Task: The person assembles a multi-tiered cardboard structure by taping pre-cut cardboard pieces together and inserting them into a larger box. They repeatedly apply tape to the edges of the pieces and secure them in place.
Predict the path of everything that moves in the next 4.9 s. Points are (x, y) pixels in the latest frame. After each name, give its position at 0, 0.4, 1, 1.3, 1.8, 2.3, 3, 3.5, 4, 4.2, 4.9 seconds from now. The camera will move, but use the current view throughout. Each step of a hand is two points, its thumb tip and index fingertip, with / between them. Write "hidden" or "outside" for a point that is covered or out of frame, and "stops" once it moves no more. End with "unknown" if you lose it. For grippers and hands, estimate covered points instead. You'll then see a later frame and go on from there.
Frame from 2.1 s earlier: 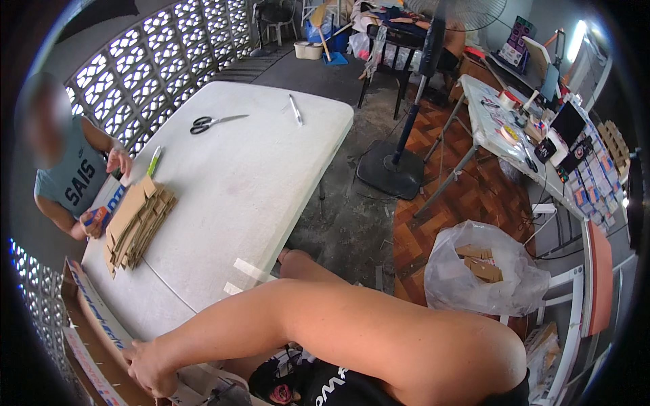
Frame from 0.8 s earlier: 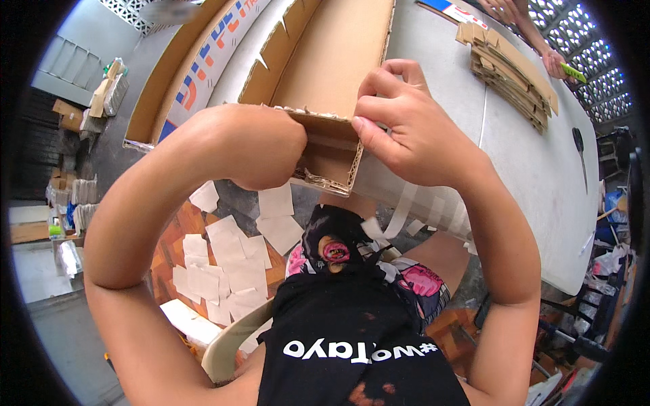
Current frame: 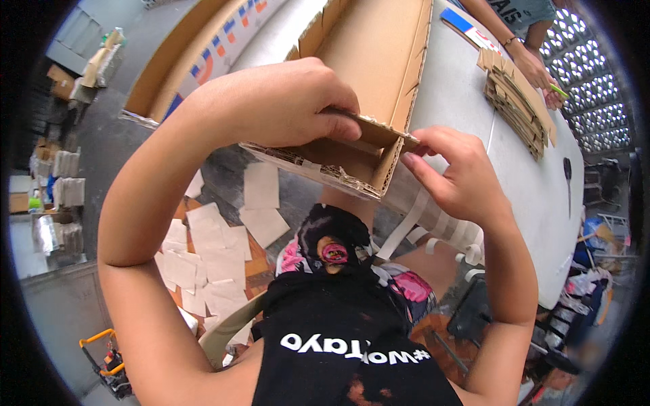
slotted cardboard divider: (340, 134) (368, 145) (338, 127) (344, 130) (335, 118) (358, 124) (346, 124) (337, 122) (356, 125) (371, 126) (368, 125)
left hand: (345, 128)/(343, 117) (327, 127)/(332, 126) (309, 92)/(319, 78) (327, 122)/(338, 120) (250, 93)/(264, 77) (275, 98)/(285, 89) (265, 97)/(263, 69) (274, 142)/(264, 131) (267, 108)/(270, 89) (290, 112)/(292, 101) (283, 114)/(277, 113)
right hand: (413, 159)/(414, 147) (406, 164)/(410, 157) (478, 205)/(483, 190) (505, 211)/(511, 200) (479, 193)/(483, 178) (439, 156)/(433, 145) (434, 164)/(426, 153) (399, 157)/(417, 110) (447, 168)/(444, 148) (448, 167)/(447, 155) (442, 158)/(439, 157)

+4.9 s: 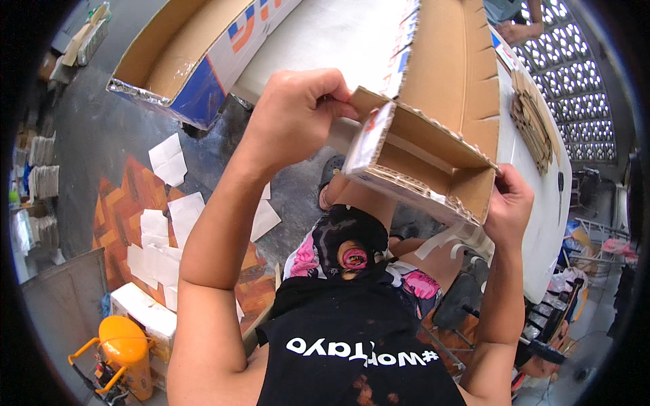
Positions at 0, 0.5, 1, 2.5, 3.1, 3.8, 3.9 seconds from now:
slotted cardboard divider: (432, 135) (440, 147) (405, 127) (499, 159) stops
left hand: (339, 105)/(336, 103) (396, 135)/(411, 93) (383, 118)/(393, 80) (327, 269)/(290, 283) (327, 197)/(317, 189) (411, 209)/(434, 197) (400, 205)/(427, 189)
right hand: (482, 174)/(480, 172) (504, 178)/(512, 161) (414, 130)/(415, 131) (425, 286)/(401, 283) (425, 280)/(425, 275) (538, 147)/(552, 136) (537, 145)/(550, 133)

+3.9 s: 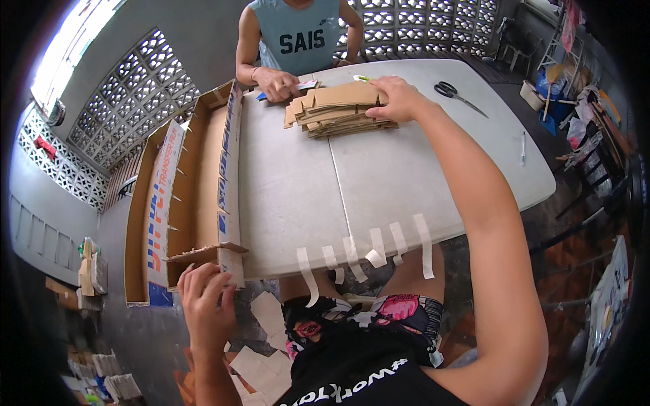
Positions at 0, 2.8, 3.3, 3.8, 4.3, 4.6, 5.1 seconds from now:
slotted cardboard divider: (340, 95) (386, 175) stops
strip of masking tape: (307, 276) (307, 276) (307, 276) (307, 276) (305, 285) (329, 306) (384, 220)
right hand: (370, 111)/(373, 85) (543, 273)/(545, 246) (561, 288)/(565, 263) (541, 269)/(541, 246) (346, 278)/(348, 267) (338, 306)/(332, 290) (424, 222)/(422, 217)

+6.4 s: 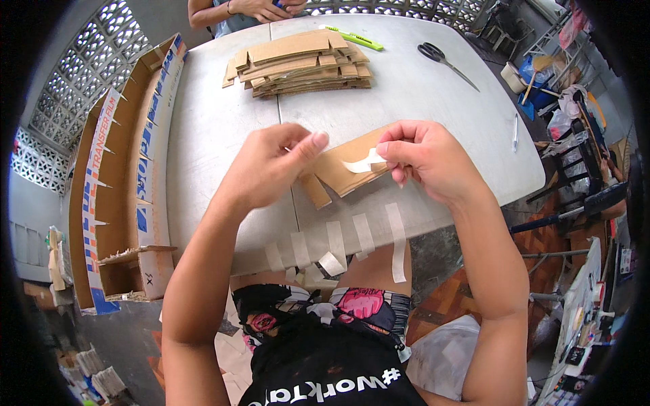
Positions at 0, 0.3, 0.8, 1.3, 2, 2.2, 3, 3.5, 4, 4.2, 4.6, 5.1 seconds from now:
slotted cardboard divider: (343, 166) (349, 169) (346, 184) stops
strip of masking tape: (363, 164) (373, 168) (350, 189) (350, 178) (350, 196) (353, 195) (347, 194) (350, 190) stops
left hand: (319, 149)/(311, 152) (314, 211)/(312, 170) (332, 185)/(324, 177) (312, 176)/(310, 172) (306, 200)/(300, 195) (305, 203)/(299, 197) (300, 225)/(293, 205) (299, 220)/(292, 201) (298, 221)/(292, 203) (298, 217)/(294, 200) stops
right hand: (378, 152)/(376, 154) (400, 166)/(398, 166) (381, 171)/(379, 173) (390, 174)/(389, 173) (388, 183)/(394, 177) (394, 184)/(396, 180) (406, 199)/(405, 187) (401, 197)/(401, 186) (399, 198)/(400, 187) stops

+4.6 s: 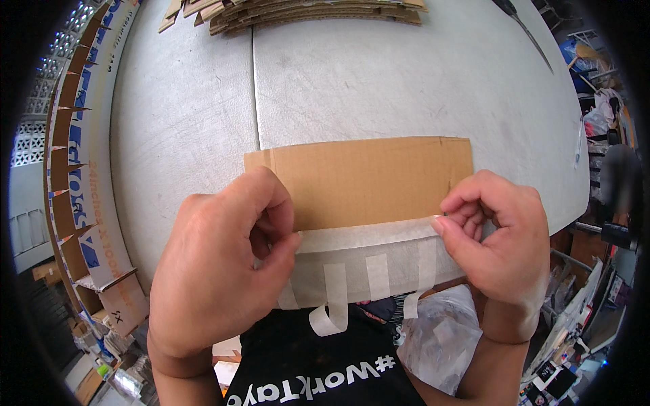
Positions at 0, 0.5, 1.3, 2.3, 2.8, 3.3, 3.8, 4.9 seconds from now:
slotted cardboard divider: (361, 185) (361, 185) (362, 175) (399, 158) (353, 156) (354, 138) (303, 71) (139, 249)
strip of masking tape: (368, 234) (370, 232) (358, 229) (401, 213) (362, 201) (353, 189) (221, 184) (120, 310)
left hand: (285, 243)/(272, 231) (283, 241)/(275, 231) (283, 229)/(283, 218) (374, 200)/(374, 140) (268, 178)/(267, 115) (289, 148)/(283, 86) (162, 221)/(193, 153) unknown
right hand: (444, 224)/(453, 215) (440, 225)/(449, 218) (418, 201)/(447, 163) (422, 188)/(443, 174) (416, 183)/(433, 155) (413, 164)/(406, 111) (393, 252)/(392, 172) (130, 363)/(135, 279)

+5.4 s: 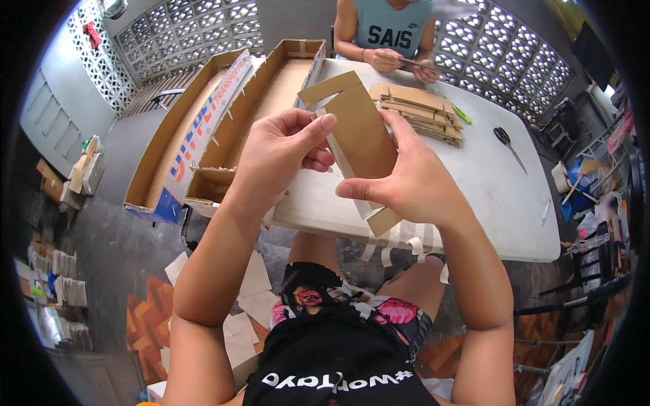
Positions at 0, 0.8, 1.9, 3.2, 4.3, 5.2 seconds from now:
slotted cardboard divider: (357, 142) (261, 118) (271, 136) (270, 146) (260, 150) (259, 152)
strip of masking tape: (341, 162) (261, 142) (268, 155) (269, 163) (263, 167) (260, 168)
left hand: (330, 116)/(330, 130) (221, 126)/(224, 110) (218, 142)/(224, 140) (223, 150)/(227, 146) (221, 144)/(223, 130) (230, 134)/(227, 143)
right hand: (348, 174)/(374, 124) (293, 133)/(263, 93) (317, 134)/(314, 118) (328, 149)/(330, 145) (303, 172)/(285, 128) (300, 162)/(275, 126)

